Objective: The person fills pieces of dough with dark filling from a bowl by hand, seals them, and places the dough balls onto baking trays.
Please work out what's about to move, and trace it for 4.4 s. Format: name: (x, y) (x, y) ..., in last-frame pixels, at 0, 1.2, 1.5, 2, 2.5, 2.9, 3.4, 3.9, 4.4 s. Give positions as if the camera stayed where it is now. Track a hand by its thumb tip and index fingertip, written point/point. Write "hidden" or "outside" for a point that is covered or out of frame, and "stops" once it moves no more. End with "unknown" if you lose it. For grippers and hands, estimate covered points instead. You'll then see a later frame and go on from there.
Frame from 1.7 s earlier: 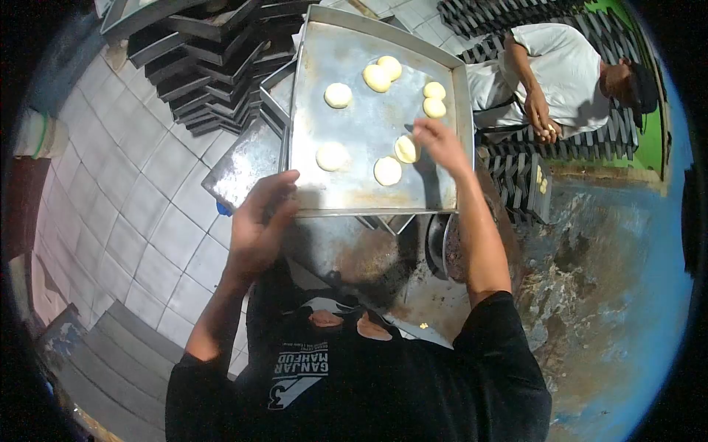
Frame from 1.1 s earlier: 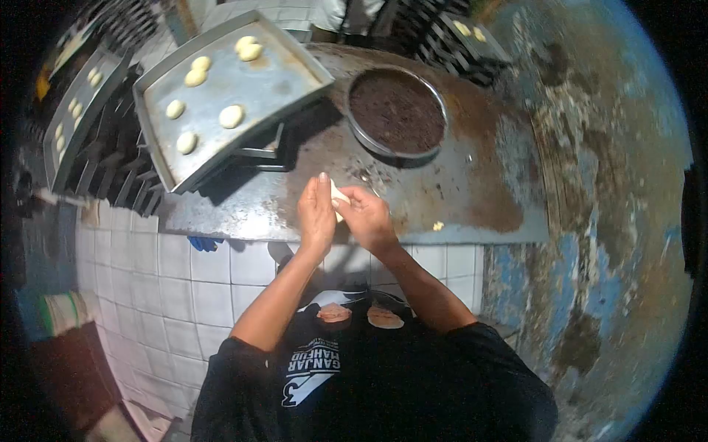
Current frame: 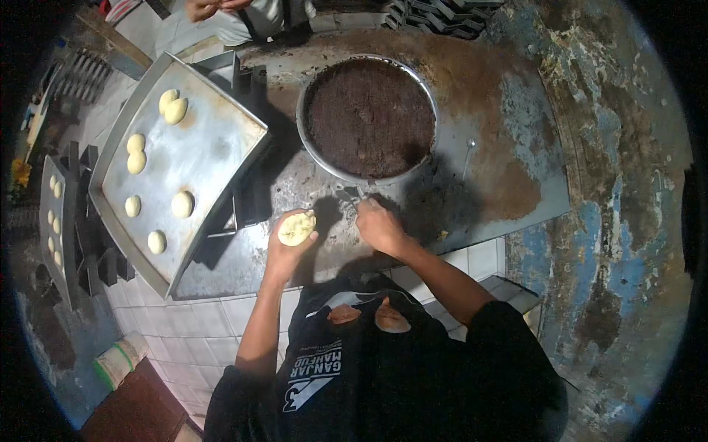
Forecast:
pale dough ball: (295, 229) (318, 188) (321, 203) (358, 237) (402, 257) (419, 297) (350, 317) (175, 253) (153, 168)
metal spoon: (358, 198) (343, 201) (367, 210) (378, 227) (386, 241) stops
left hand: (317, 236)/(305, 215) (328, 187)/(317, 176) (340, 209)/(333, 194) (384, 237)/(369, 220) (431, 255)/(423, 235) (441, 292)/(432, 277) (356, 316)/(359, 288) (167, 277)/(157, 252) (150, 265)/(137, 252)
right hand: (362, 215)/(363, 208) (362, 217)/(354, 210) (378, 215)/(372, 216) (387, 252)/(375, 233) (429, 249)/(443, 224) (444, 300)/(456, 269) (376, 331)/(378, 307) (167, 257)/(172, 249) (146, 178)/(141, 159)

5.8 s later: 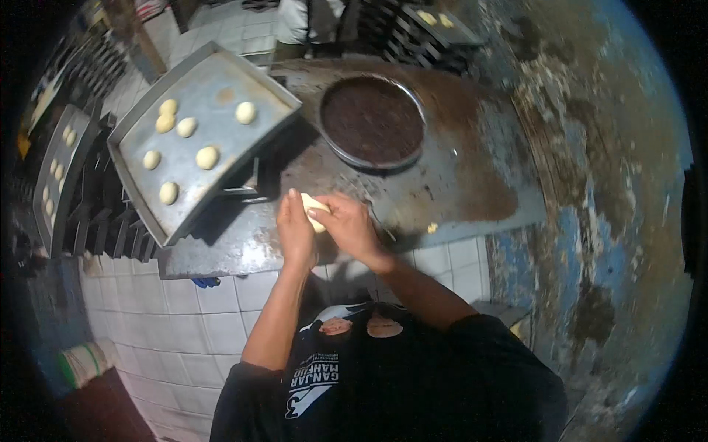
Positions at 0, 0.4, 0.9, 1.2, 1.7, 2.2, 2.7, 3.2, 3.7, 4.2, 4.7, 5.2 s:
pale dough ball: (314, 211) (374, 246) (334, 219) (322, 185) (311, 163) (331, 163) (344, 184) (390, 218) (372, 245) (275, 198) (196, 68) (203, 75)
metal spoon: (382, 224) (382, 224) (368, 209) (382, 176) (373, 155) (365, 148) (385, 194) hidden hidden hidden hidden hidden
left hand: (290, 189)/(307, 199) (361, 252)/(355, 243) (360, 226)/(348, 206) (343, 186)/(328, 165) (327, 160)/(316, 147) (349, 160)/(333, 148) (361, 194)/(348, 174) (411, 210)/(401, 202) (388, 241)/(376, 226) (259, 181)/(268, 166) (187, 179)/(173, 164) (189, 178)/(176, 162)
right hand: (314, 212)/(314, 196) (390, 255)/(386, 246) (376, 225)/(378, 218) (387, 185)/(388, 185) (374, 150)/(378, 155) (376, 150)/(370, 149) (396, 199)/(393, 186) (420, 220)/(417, 202) (411, 242)/(405, 225) (272, 172)/(254, 185) (182, 76)/(192, 69) (173, 69)/(182, 65)

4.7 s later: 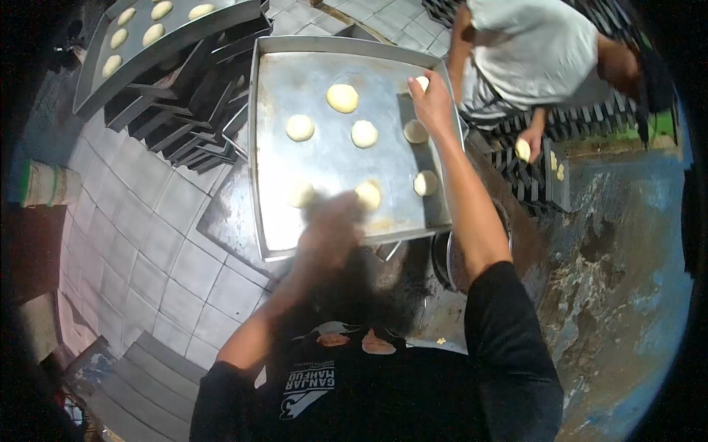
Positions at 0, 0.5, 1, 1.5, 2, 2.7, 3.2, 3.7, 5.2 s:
pale dough ball: (342, 98) (342, 98) (378, 179) (437, 355) (407, 365) (451, 288) (459, 270) (442, 308) (418, 374)
metal spoon: hidden hidden hidden (431, 317) (431, 317) (463, 282) (458, 270) (439, 310) (423, 307)
left hand: (355, 231)/(350, 198) (363, 240)/(361, 208) (356, 246)/(355, 222) (439, 347)/(435, 354) (405, 359)/(408, 348) (445, 299)/(450, 277) (455, 275)/(453, 259) (434, 312)/(440, 294) (411, 345)/(419, 327)
right hand: (408, 83)/(418, 81) (400, 57)/(404, 56) (384, 195)/(392, 180) (434, 359)/(438, 350) (424, 359)/(422, 356) (470, 293)/(469, 293) (468, 290)/(466, 280) (448, 321)/(453, 310) (412, 351)/(391, 338)

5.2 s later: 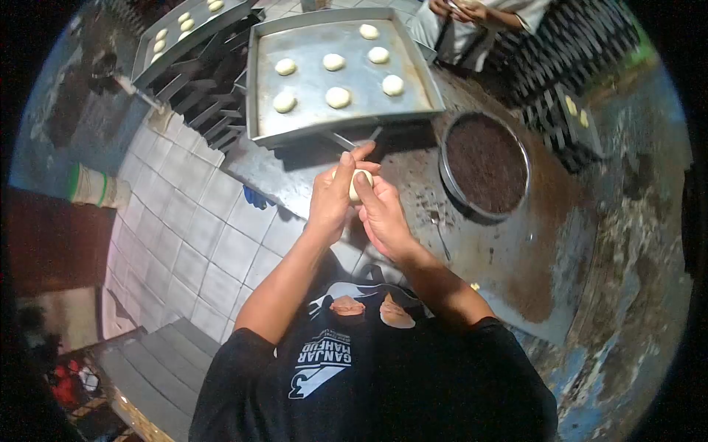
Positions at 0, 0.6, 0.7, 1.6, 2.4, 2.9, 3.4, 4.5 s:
pale dough ball: (358, 183) (271, 40) (268, 40) (245, 24) (245, 24) (245, 24) (245, 24) hidden
pale dough ball: hidden hidden hidden hidden hidden (348, 105) (348, 105) (408, 268)
square metal baking tray: (337, 75) (337, 75) (337, 75) (337, 74) (315, 75) (185, 15) (177, 17) (182, 14)
left hand: (349, 154)/(374, 160) (195, 125)/(190, 119) (187, 141)/(182, 136) (263, 123)/(266, 122) (217, 163)/(223, 156) (152, 74)/(154, 72) (165, 36)/(177, 38) (434, 269)/(429, 278)
right hand: (361, 174)/(344, 174) (271, 46)/(275, 34) (267, 47)/(270, 36) (272, 171)/(271, 159) (362, 251)/(363, 233) (295, 185)/(297, 168) (305, 115)/(305, 118) (419, 291)/(419, 283)

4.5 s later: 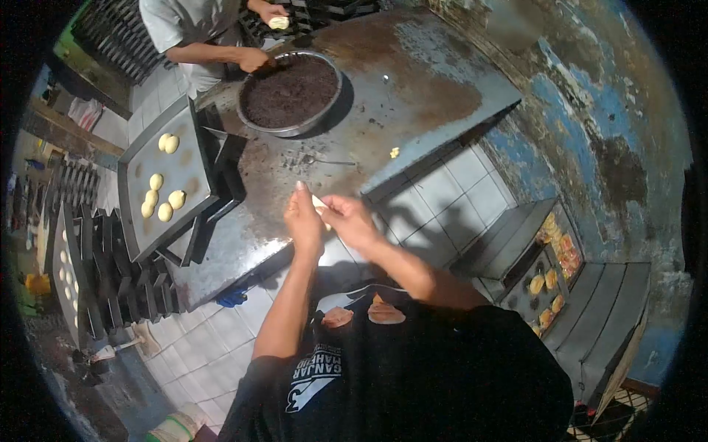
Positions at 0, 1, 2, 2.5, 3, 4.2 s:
pale dough ball: (320, 207) (267, 173) (273, 155) (316, 157) (329, 181) (213, 205)
metal spoon: (329, 161) (310, 140) (286, 148) (312, 152) (335, 157) (335, 157)
left hand: (300, 186)/(314, 193) (269, 156)/(259, 145) (264, 142)/(254, 139) (333, 154)/(313, 145) (362, 167)/(346, 160) (168, 202)/(178, 191)
right hand: (319, 209)/(316, 205) (309, 133)/(311, 135) (293, 140)/(289, 139) (325, 149)/(313, 139) (364, 167)/(346, 143) (180, 197)/(181, 203)

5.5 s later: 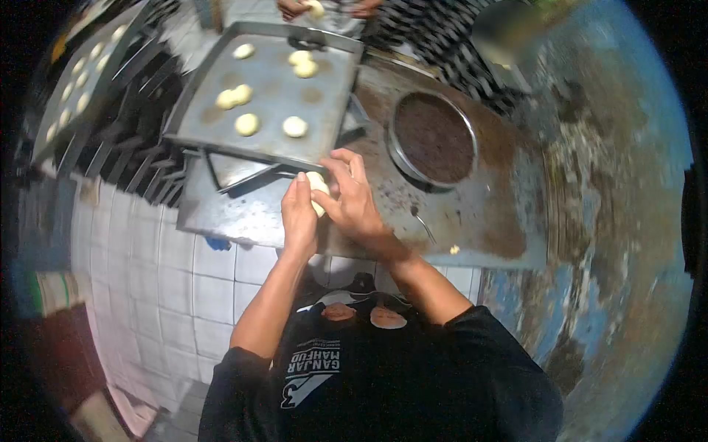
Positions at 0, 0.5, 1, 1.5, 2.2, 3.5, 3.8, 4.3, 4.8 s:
pale dough ball: (317, 191) (421, 262) (393, 224) (378, 161) (378, 176) (438, 243) (437, 266) (412, 240) (318, 87)
metal spoon: (421, 222) (421, 222) (423, 216) (420, 165) (428, 205) hidden hidden hidden hidden
left hand: (304, 177)/(316, 180) (417, 255)/(411, 247) (416, 238)/(410, 218) (402, 165)/(391, 146) (393, 183)/(390, 169) (473, 257)/(465, 243) (476, 280)/(471, 251) (432, 245)/(425, 222) (251, 169)/(241, 153)
right hand: (317, 192)/(320, 175) (440, 267)/(439, 258) (427, 221)/(428, 215) (420, 165)/(421, 167) (436, 215)/(431, 210) (471, 261)/(479, 244) (468, 272)/(463, 260) (433, 258)/(420, 240) (302, 87)/(316, 79)

